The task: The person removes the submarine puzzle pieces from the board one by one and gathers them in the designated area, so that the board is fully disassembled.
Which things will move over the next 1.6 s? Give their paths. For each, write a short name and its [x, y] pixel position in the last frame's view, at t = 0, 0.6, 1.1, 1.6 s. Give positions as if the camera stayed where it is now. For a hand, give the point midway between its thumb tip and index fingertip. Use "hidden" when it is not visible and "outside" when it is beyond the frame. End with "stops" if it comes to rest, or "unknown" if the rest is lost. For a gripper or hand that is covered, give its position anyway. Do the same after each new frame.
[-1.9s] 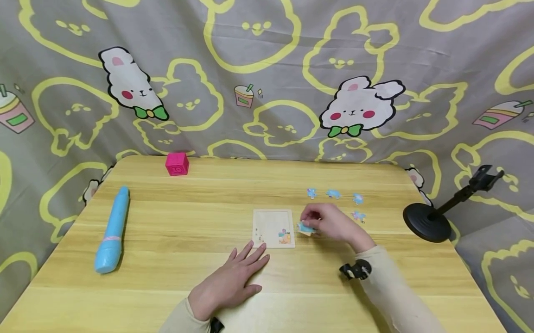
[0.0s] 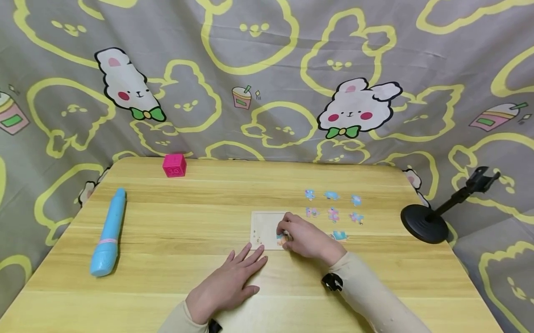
orange and blue puzzle piece: [283, 239] [283, 239] [305, 235] hidden
right hand: [281, 242] [282, 236] [302, 230] unknown

